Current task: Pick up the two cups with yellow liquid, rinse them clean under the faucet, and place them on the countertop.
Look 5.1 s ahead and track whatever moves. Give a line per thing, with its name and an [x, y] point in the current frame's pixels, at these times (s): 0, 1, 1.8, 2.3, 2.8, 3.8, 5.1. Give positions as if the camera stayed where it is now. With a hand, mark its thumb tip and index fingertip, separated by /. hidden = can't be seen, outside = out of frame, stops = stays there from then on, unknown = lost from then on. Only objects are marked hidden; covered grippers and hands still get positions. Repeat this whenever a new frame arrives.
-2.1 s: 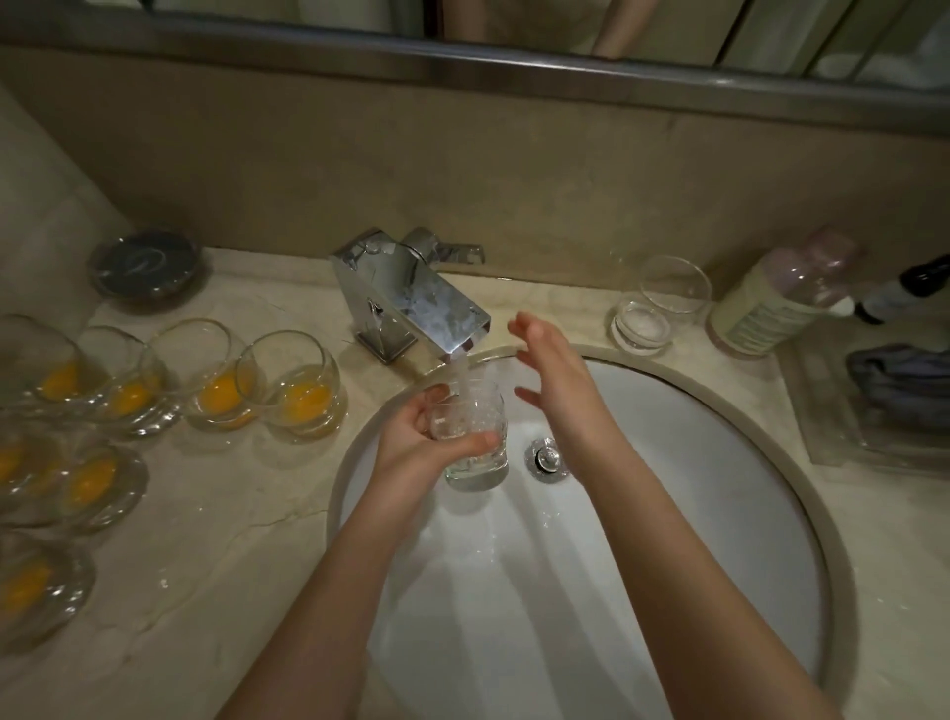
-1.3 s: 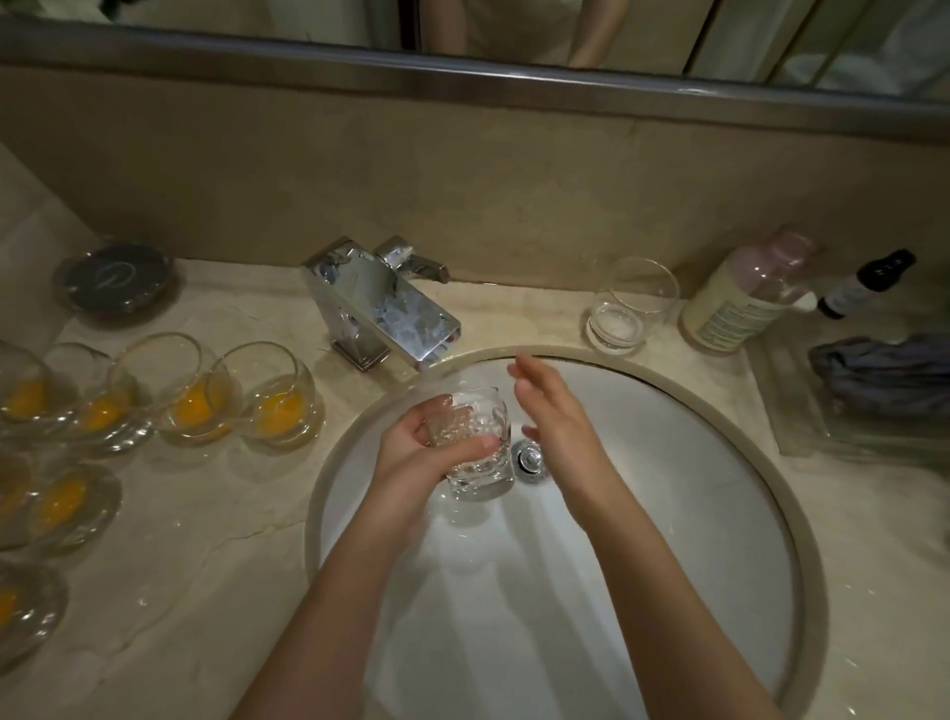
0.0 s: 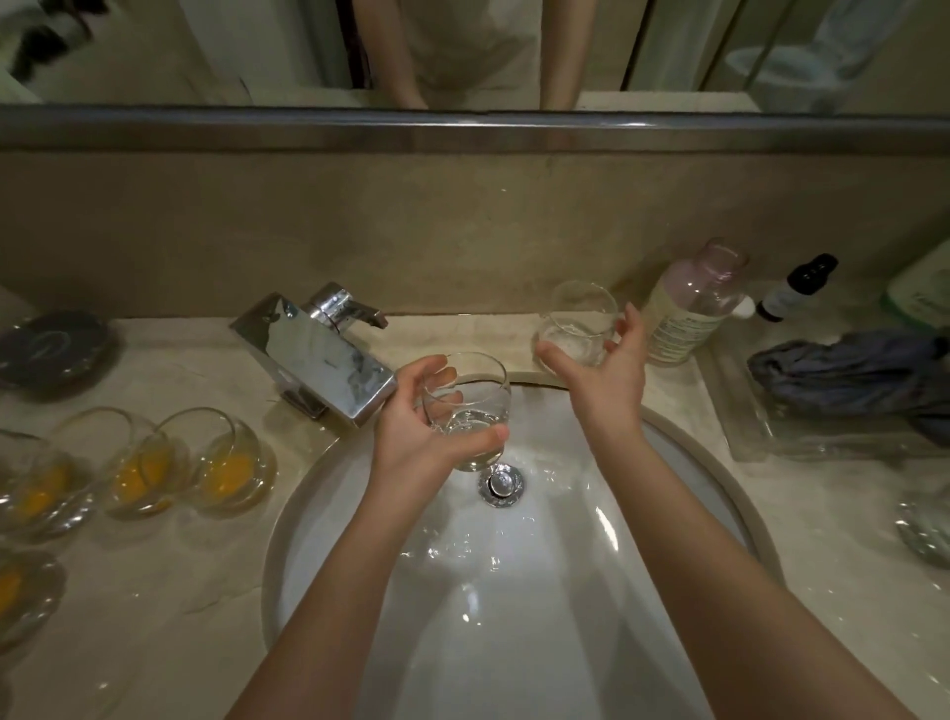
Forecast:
clear glass tumbler: [468, 411] [789, 555] outside outside outside outside outside
clear glass tumbler: [576, 330] outside outside outside outside outside hidden
left hand: [507, 437]/[454, 358] [906, 653]/[804, 480] outside outside outside outside/[540, 614] [153, 493]/[132, 397]
right hand: [534, 342]/[618, 307] [904, 552]/outside outside outside outside outside/[846, 617] [163, 496]/[229, 396]

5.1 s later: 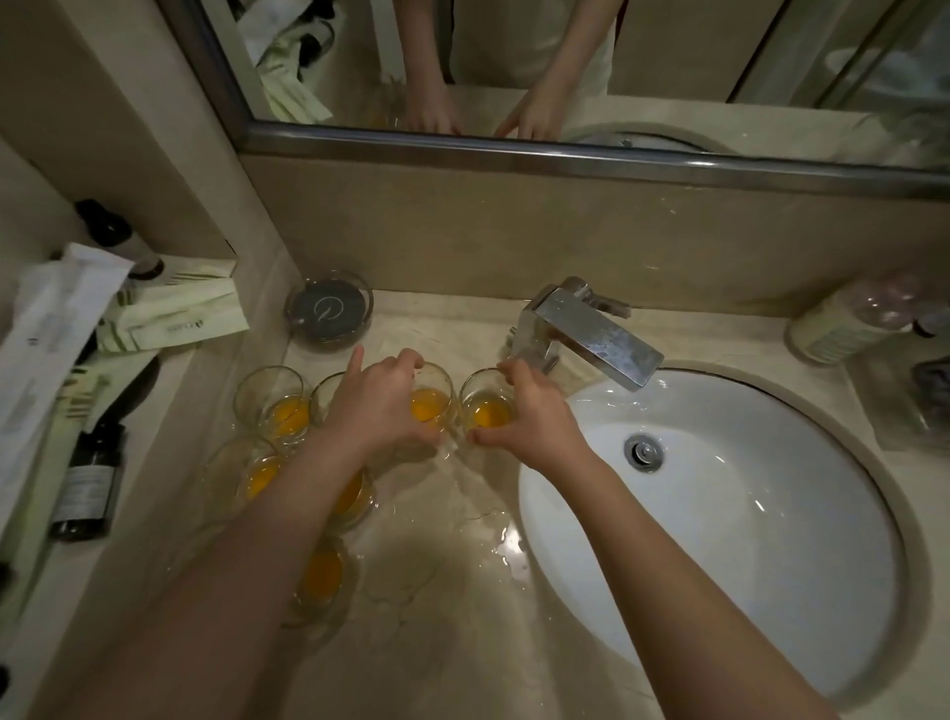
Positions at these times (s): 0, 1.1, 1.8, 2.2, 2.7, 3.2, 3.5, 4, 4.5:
glass tumbler with yellow liquid: [426, 401] [705, 485] [677, 433] [685, 428] [675, 419] [676, 414] [674, 410] [663, 413] [675, 429]
glass tumbler with yellow liquid: [488, 405] [726, 398] [699, 330] [689, 331] stops
left hand: [455, 430]/[422, 357] [687, 506]/[619, 425] [659, 462]/[609, 402] [680, 454]/[609, 393] [670, 444]/[608, 391] [671, 440]/[611, 387] [667, 435]/[613, 384] [656, 434]/[603, 381] [661, 436]/[614, 382]
right hand: [469, 433]/[498, 363] [704, 416]/[732, 350] [686, 343]/[710, 297] [677, 341]/[705, 296] [630, 295]/[616, 289] [617, 292]/[592, 293] [619, 285]/[591, 290] [657, 356]/[628, 355] [662, 414]/[639, 405]

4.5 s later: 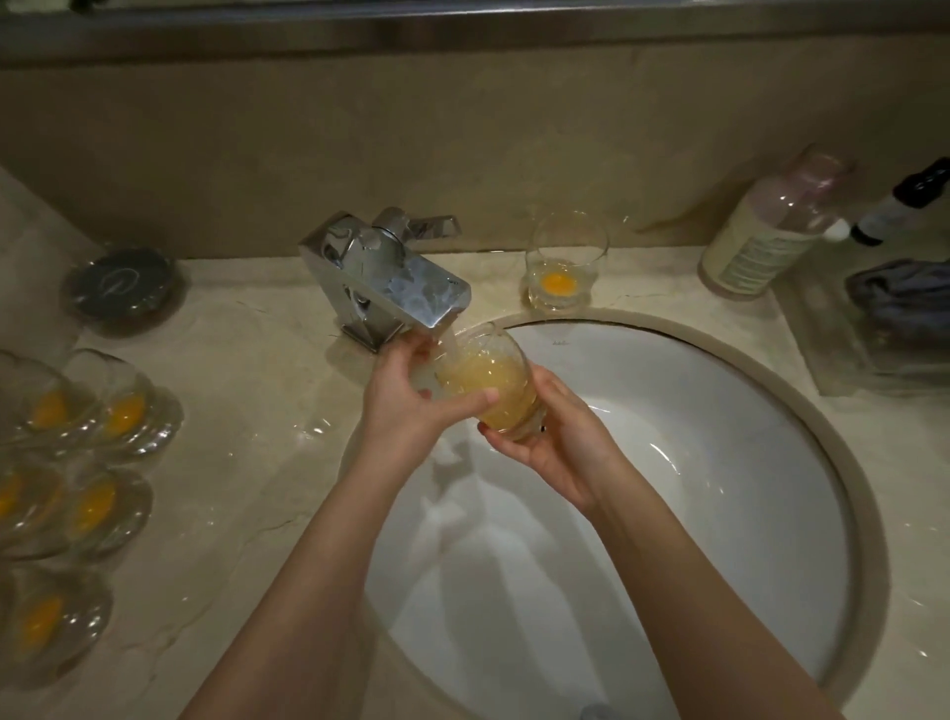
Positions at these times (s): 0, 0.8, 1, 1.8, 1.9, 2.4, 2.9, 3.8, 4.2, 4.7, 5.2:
glass tumbler with yellow liquid: [488, 383] [476, 378] [470, 372] [478, 381] [480, 384] [489, 381] [495, 377] [482, 391] [481, 383] [487, 376] [463, 394]
left hand: [503, 398]/[454, 336] [473, 355]/[477, 338] [470, 357]/[482, 334] [471, 361]/[489, 352] [473, 363]/[494, 361] [484, 360]/[504, 362] [491, 349]/[499, 333] [475, 366]/[495, 365] [482, 365]/[495, 361] [468, 370]/[457, 362] [472, 357]/[459, 349]
right hand: [524, 372]/[498, 364] [486, 379]/[494, 357] [491, 346]/[474, 354] [477, 382]/[479, 357] [485, 360]/[480, 368] [498, 365]/[489, 361] [509, 347]/[491, 363] [482, 367]/[472, 348] [486, 361]/[468, 349] [508, 356]/[484, 363] [469, 371]/[473, 323]

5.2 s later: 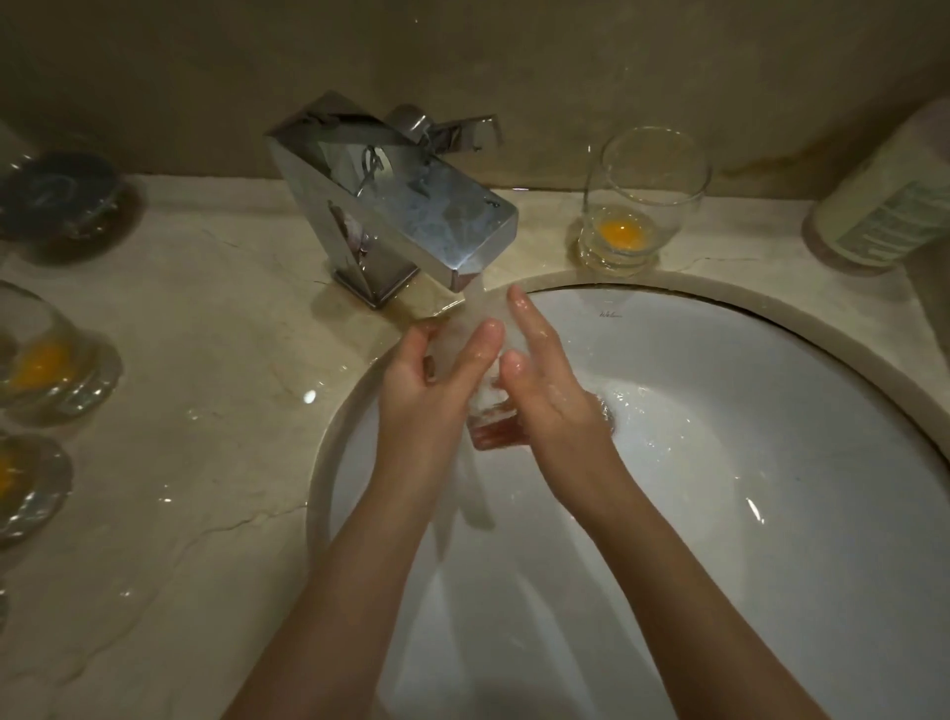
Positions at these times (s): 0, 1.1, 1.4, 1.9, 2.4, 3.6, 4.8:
glass tumbler with yellow liquid: [487, 371] [498, 374] [489, 374] [495, 373] [487, 369] [488, 372] [475, 393]
left hand: [503, 322]/[484, 310] [469, 299]/[487, 307] [494, 314]/[483, 297] [514, 308]/[491, 308] [507, 314]/[477, 293] [496, 307]/[479, 288] [512, 395]/[474, 344]
right hand: [499, 341]/[509, 274] [533, 313]/[519, 269] [502, 338]/[507, 271] [525, 335]/[524, 273] [521, 315]/[511, 258] [518, 304]/[503, 269] [561, 148]/[529, 156]

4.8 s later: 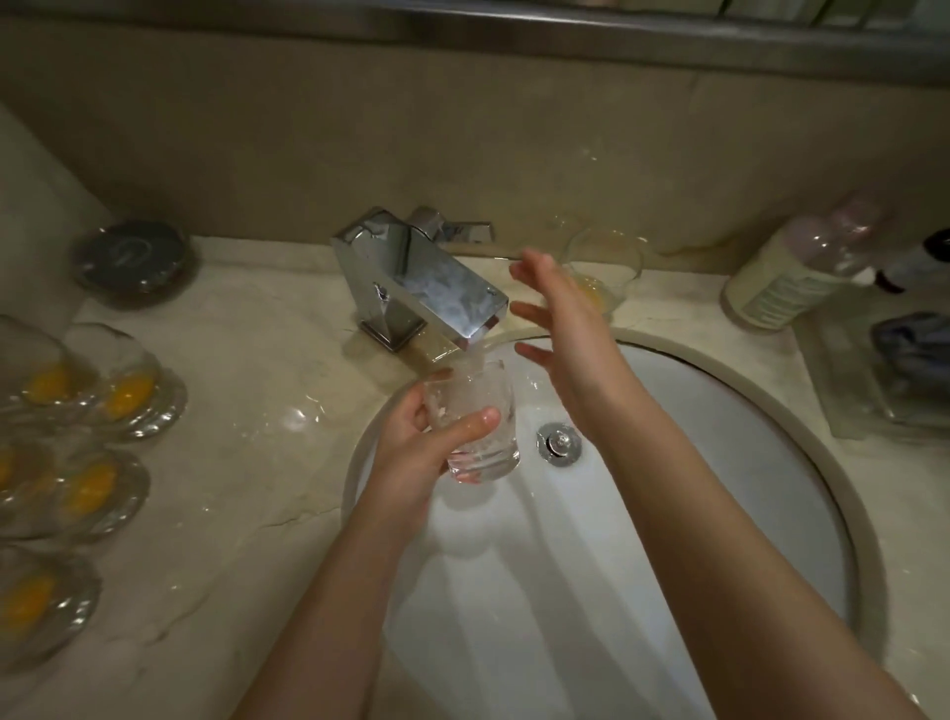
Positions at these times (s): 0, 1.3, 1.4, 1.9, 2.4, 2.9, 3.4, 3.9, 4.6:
glass tumbler with yellow liquid: [473, 420] [531, 457] [544, 481] [651, 417] [711, 303] [700, 285] [683, 284] stops
glass tumbler with yellow liquid: [600, 273] [600, 273] [600, 273] [600, 273] [600, 273] [595, 276] [557, 331] [481, 400] [472, 392]
left hand: [502, 422]/[472, 383] [564, 410]/[545, 431] [578, 405]/[567, 457] [681, 408]/[621, 373] [614, 331]/[547, 264] [629, 312]/[571, 242] [589, 373]/[538, 294] [524, 438]/[469, 360] [513, 427]/[467, 352]
right hand: [537, 255]/[515, 250] [547, 396]/[539, 416] [556, 399]/[550, 452] [654, 404]/[661, 364] [669, 318]/[747, 273] [662, 295]/[726, 251] [676, 249]/[717, 212] [477, 239]/[474, 233] [486, 222]/[457, 223]

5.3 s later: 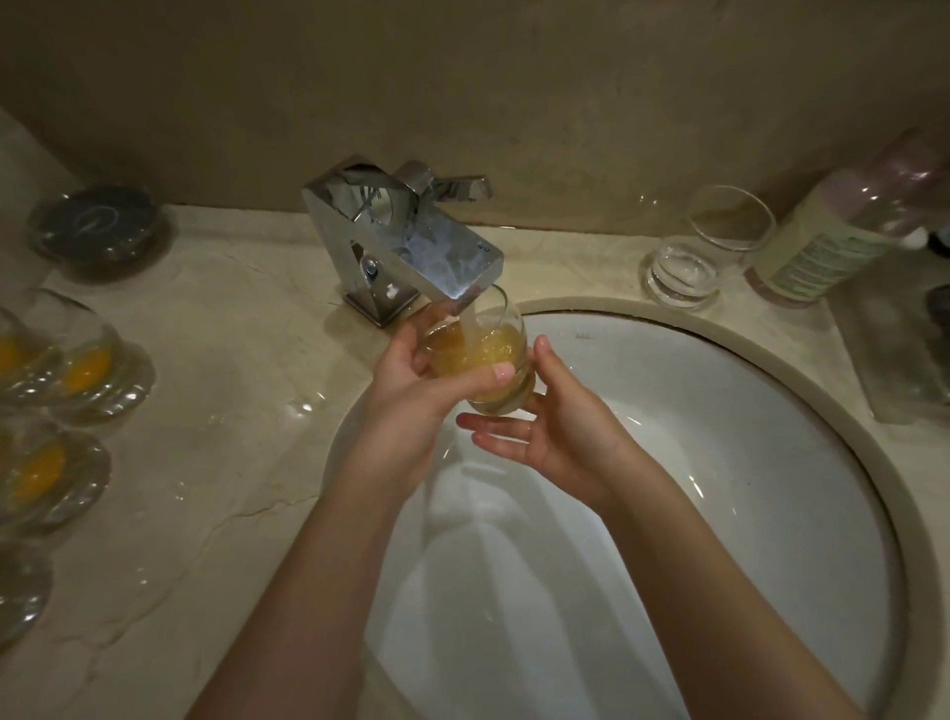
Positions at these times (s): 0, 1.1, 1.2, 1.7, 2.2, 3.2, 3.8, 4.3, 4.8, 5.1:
glass tumbler with yellow liquid: [482, 353] [507, 362] [511, 358] [509, 360] [508, 367] [506, 355] [499, 352] [502, 363] [498, 363] [484, 376]
left hand: [511, 383]/[469, 306] [495, 345]/[515, 339] [502, 342]/[520, 329] [503, 339]/[517, 331] [495, 349]/[506, 341] [499, 333]/[510, 321] [486, 338]/[496, 325] [492, 342]/[501, 334] [483, 353]/[475, 346] [472, 348]/[474, 339]
right hand: [525, 340]/[481, 355] [516, 362]/[517, 328] [522, 329]/[506, 333] [525, 336]/[512, 338] [505, 372]/[509, 339] [525, 323]/[510, 342] [521, 313]/[507, 336] [499, 332]/[492, 336] [515, 338]/[493, 347] [508, 350]/[492, 331]

